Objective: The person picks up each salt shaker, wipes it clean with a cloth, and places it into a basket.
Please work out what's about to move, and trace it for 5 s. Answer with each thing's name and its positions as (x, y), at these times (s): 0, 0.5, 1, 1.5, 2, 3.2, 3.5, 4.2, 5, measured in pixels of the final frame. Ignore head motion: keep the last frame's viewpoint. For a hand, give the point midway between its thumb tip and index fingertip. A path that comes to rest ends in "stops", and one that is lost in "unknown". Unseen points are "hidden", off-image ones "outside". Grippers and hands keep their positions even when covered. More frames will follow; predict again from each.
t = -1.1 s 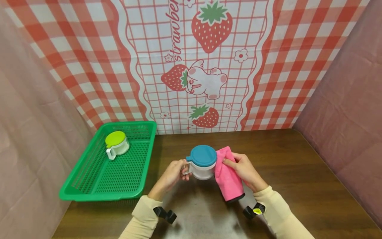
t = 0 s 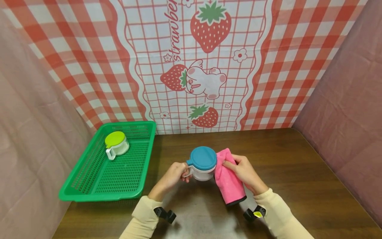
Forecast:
blue-lidded salt shaker: (203, 163) (205, 170) (208, 179) (211, 183) (211, 183) (204, 167) (203, 165) (205, 170) (210, 183)
left hand: (189, 172) (188, 177) (189, 181) (192, 181) (192, 179) (188, 168) (187, 169) (189, 173) (191, 179)

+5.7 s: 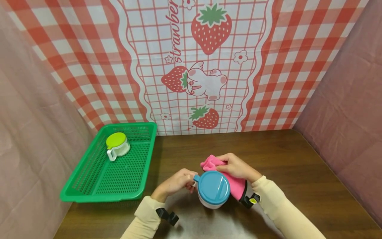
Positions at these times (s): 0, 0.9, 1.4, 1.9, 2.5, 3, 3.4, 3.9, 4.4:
blue-lidded salt shaker: (213, 189) (208, 184) (209, 187) (209, 192) (212, 193) (212, 190) (210, 189) (208, 184) (208, 183)
right hand: (215, 166) (224, 166) (220, 165) (213, 165) (207, 168) (207, 169) (208, 169) (211, 167) (213, 167)

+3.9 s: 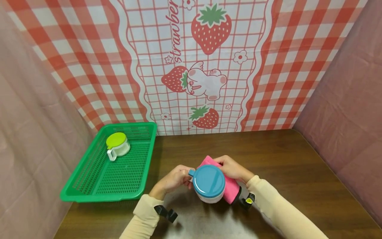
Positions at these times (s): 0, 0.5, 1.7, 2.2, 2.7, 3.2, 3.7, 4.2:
blue-lidded salt shaker: (208, 184) (208, 183) (207, 182) (206, 178) (204, 170) (202, 167) (201, 163) (200, 163)
pink cloth: (227, 182) (227, 182) (227, 172) stops
left hand: (194, 178) (194, 176) (193, 176) (193, 174) (188, 169) (187, 168) stops
right hand: (211, 167) (213, 167) (218, 159) (222, 157) stops

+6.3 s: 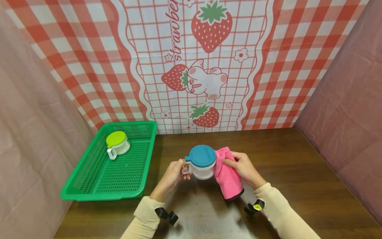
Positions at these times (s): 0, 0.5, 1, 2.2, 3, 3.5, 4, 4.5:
blue-lidded salt shaker: (202, 162) (200, 159) (198, 157) (193, 151) (186, 144) (178, 137) (171, 133) (164, 131)
pink cloth: (227, 174) (228, 177) (229, 175) (232, 176) (234, 175) (236, 175) (237, 173) (239, 172)
left hand: (188, 166) (188, 165) (187, 165) (183, 159) (175, 152) (168, 146) (161, 141) (155, 139)

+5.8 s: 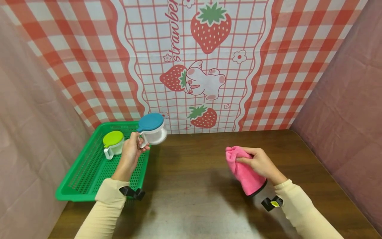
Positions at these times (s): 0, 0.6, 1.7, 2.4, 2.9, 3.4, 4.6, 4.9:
blue-lidded salt shaker: (152, 129) (145, 128) (135, 127) (131, 126) (131, 127) (132, 128) (137, 136) (137, 136)
pink cloth: (245, 171) (250, 172) (262, 175) (266, 176) (271, 177) (273, 178) (278, 183) (278, 184)
left hand: (144, 138) (138, 137) (128, 135) (127, 135) (127, 135) (128, 134) (134, 139) (135, 139)
right hand: (238, 154) (243, 155) (254, 157) (257, 159) (262, 161) (263, 163) (266, 166) (267, 167)

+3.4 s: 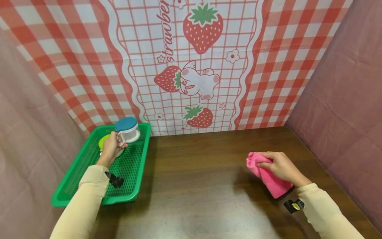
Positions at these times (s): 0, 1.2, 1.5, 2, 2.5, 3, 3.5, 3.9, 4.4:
blue-lidded salt shaker: (127, 130) (133, 138) (133, 138) (134, 140) stops
pink cloth: (269, 175) (274, 180) (274, 180) (274, 182) (273, 186) (273, 186) (275, 183) stops
left hand: (124, 137) (130, 141) (130, 142) (131, 143) (132, 144) (133, 145) (133, 149) stops
right hand: (259, 160) (262, 164) (262, 164) (263, 167) (261, 172) (261, 174) (262, 176) (266, 172) (265, 176)

